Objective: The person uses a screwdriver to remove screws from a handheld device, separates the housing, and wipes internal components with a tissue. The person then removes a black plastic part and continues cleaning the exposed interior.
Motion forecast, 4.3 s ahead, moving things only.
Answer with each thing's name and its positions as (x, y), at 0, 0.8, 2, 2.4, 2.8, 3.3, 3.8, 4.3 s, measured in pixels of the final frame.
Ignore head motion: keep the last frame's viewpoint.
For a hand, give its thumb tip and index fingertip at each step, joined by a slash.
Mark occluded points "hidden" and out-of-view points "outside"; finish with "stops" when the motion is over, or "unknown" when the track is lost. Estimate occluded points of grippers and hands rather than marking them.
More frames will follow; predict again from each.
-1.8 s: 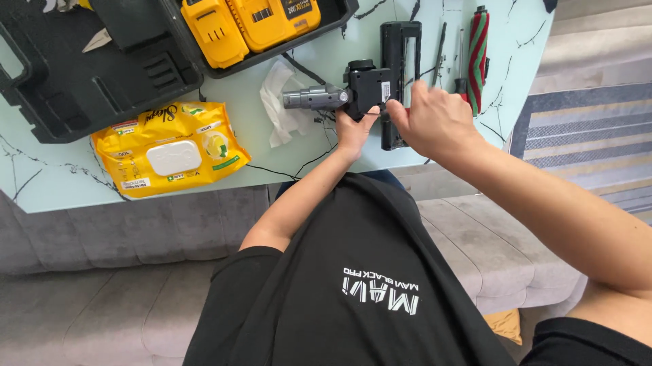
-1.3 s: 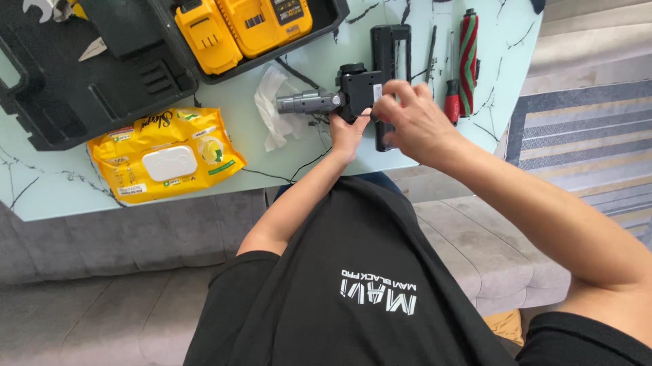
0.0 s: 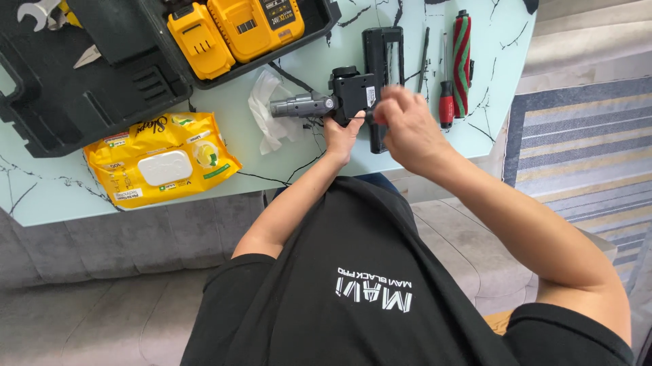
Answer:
grey and black vacuum cleaner floor head: (357, 95) (357, 97) (353, 94) (355, 93) (357, 94) (363, 90) stops
screwdriver with red and black handle: (373, 117) (375, 119) (366, 122) (371, 123) (432, 92) (418, 101) hidden hidden
left hand: (363, 112)/(343, 110) (361, 113)/(344, 112) (361, 113)/(342, 114) (362, 112)/(341, 111) (363, 111)/(339, 106) (372, 106)/(347, 104) (374, 110)/(356, 104) (374, 106)/(348, 105)
right hand: (389, 126)/(379, 113) (384, 126)/(378, 112) (375, 127)/(368, 124) (384, 121)/(381, 119) (429, 104)/(434, 95) (418, 109)/(419, 93) (411, 101)/(408, 89) (426, 89)/(429, 93)

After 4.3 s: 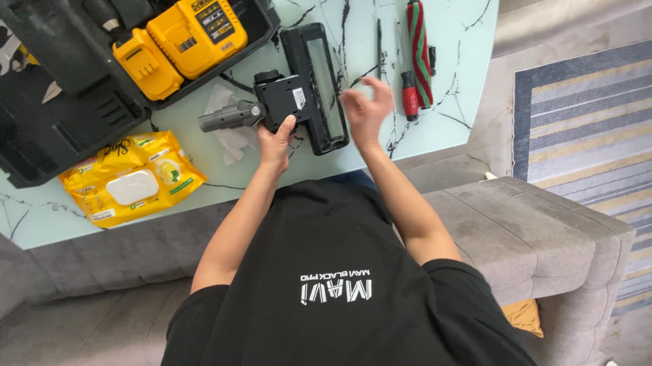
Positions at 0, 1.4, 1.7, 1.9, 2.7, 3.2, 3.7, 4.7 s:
grey and black vacuum cleaner floor head: (285, 99) (294, 111) (292, 116) (283, 120) (276, 124) (281, 125) stops
screwdriver with red and black handle: hidden (337, 124) (306, 137) (299, 139) (312, 136) (316, 139) (330, 137) (332, 139)
left hand: (293, 115)/(275, 116) (282, 118)/(279, 111) (283, 130)/(271, 120) (282, 138)/(259, 117) (280, 141)/(265, 130) (281, 142)/(265, 129) (284, 137)/(265, 121) (289, 135)/(265, 110)
right hand: (340, 92)/(344, 96) (338, 138)/(345, 124) (311, 151)/(311, 129) (306, 154)/(306, 134) (320, 146)/(310, 127) (328, 145)/(317, 130) (339, 134)/(336, 145) (353, 135)/(347, 146)

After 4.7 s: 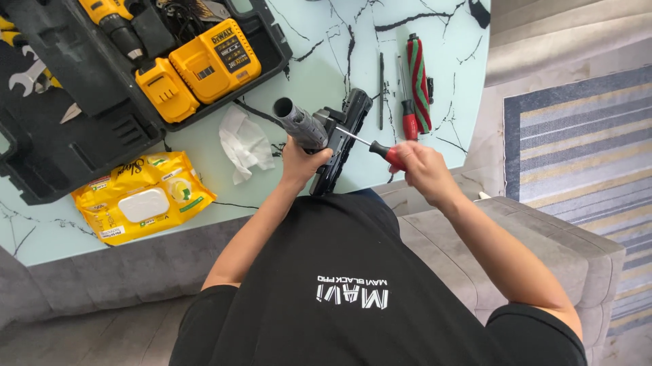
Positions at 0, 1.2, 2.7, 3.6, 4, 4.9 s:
grey and black vacuum cleaner floor head: (326, 134) (325, 133) (304, 128) (306, 99) (303, 97) (288, 119)
screwdriver with red and black handle: (377, 148) (377, 143) (360, 128) hidden hidden (342, 113)
left hand: (333, 147)/(308, 124) (327, 147)/(303, 124) (310, 143)/(284, 128) (327, 147)/(333, 144) (321, 138)/(326, 133) (291, 147)/(254, 121)
right hand: (398, 144)/(389, 155) (382, 157)/(396, 125) (350, 129)/(363, 120) (343, 121)/(336, 122) (345, 117)/(335, 123) (383, 131)/(377, 120)

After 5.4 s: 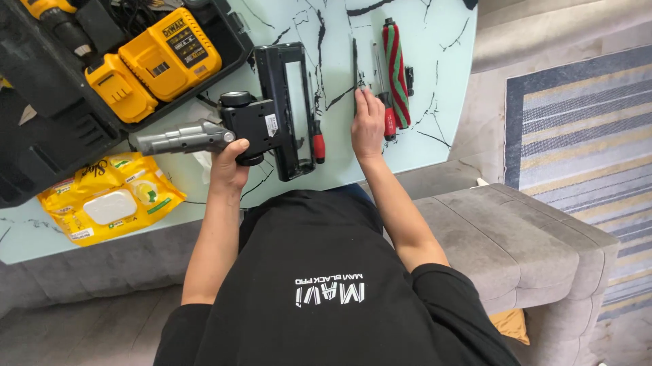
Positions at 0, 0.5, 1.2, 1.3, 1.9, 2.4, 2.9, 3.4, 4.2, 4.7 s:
grey and black vacuum cleaner floor head: (257, 124) (274, 131) (268, 134) (269, 134) (267, 133) (266, 136) (262, 132) (259, 128) (248, 123) (260, 116)
screwdriver with red and black handle: (317, 129) (317, 129) (317, 129) (317, 129) (317, 129) (317, 129) hidden hidden (297, 128) (253, 136)
left hand: (244, 144)/(232, 130) (264, 148)/(254, 136) (231, 133)/(239, 128) (233, 134)/(241, 129) (267, 147)/(256, 135) (260, 143)/(248, 129) (238, 137)/(233, 128) (246, 136)/(227, 119) (242, 109)/(239, 79) (246, 87)/(251, 69)
right hand: (361, 104)/(356, 89) (297, 119)/(300, 114) (297, 116)/(294, 126) (297, 116)/(294, 125) (263, 148)/(285, 108) (279, 147)/(274, 121) (302, 141)/(291, 117) (305, 144)/(292, 114) (334, 133)/(334, 115) (327, 123)/(320, 112)

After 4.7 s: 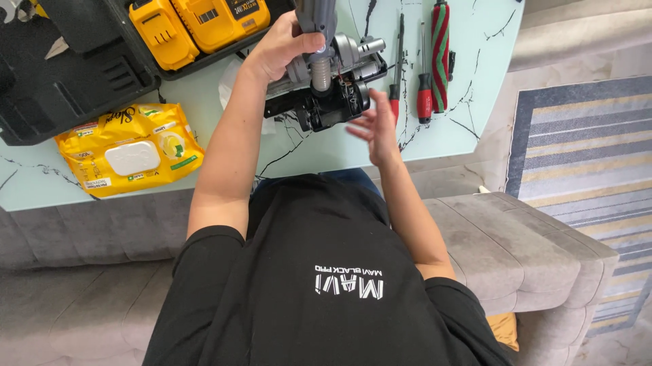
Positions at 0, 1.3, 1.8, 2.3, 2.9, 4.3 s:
left hand: (322, 45)/(322, 29) (331, 155)/(346, 98) (302, 126)/(312, 125) (299, 126)/(302, 130) (302, 128)/(311, 129) (286, 24)/(273, 6)
right hand: (385, 97)/(369, 89) (431, 75)/(392, 69) (393, 112)/(414, 60) (406, 107)/(418, 52) (385, 98)/(413, 59) (379, 120)/(399, 89)

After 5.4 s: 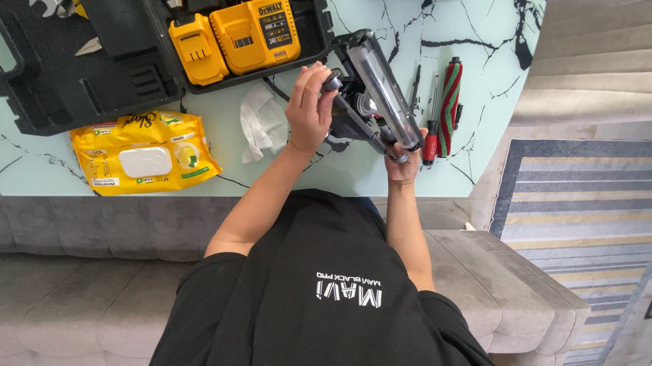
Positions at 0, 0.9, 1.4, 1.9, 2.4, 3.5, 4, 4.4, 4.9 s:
grey and black vacuum cleaner floor head: (365, 105) (339, 107) (319, 115) (312, 118) (302, 114) (311, 107) (313, 106) (317, 100) (320, 103)
crumpled white wipe: (263, 122) (263, 122) (263, 122) (263, 122) (232, 97) (368, 85) (360, 43) (355, 58) (379, 116)
left hand: (335, 87)/(329, 72) (257, 78)/(251, 60) (238, 67)/(235, 50) (242, 72)/(239, 51) (243, 114)/(230, 89) (354, 155)/(339, 142) (369, 141)/(337, 139) (368, 144)/(336, 133) (366, 153)/(338, 133)
right hand: (399, 147)/(423, 132) (392, 141)/(402, 126) (367, 153)/(381, 140) (305, 168)/(313, 149) (290, 163)/(292, 138) (375, 108)/(372, 98) (363, 63)/(360, 50) (360, 81)/(359, 72) (385, 105)/(396, 117)

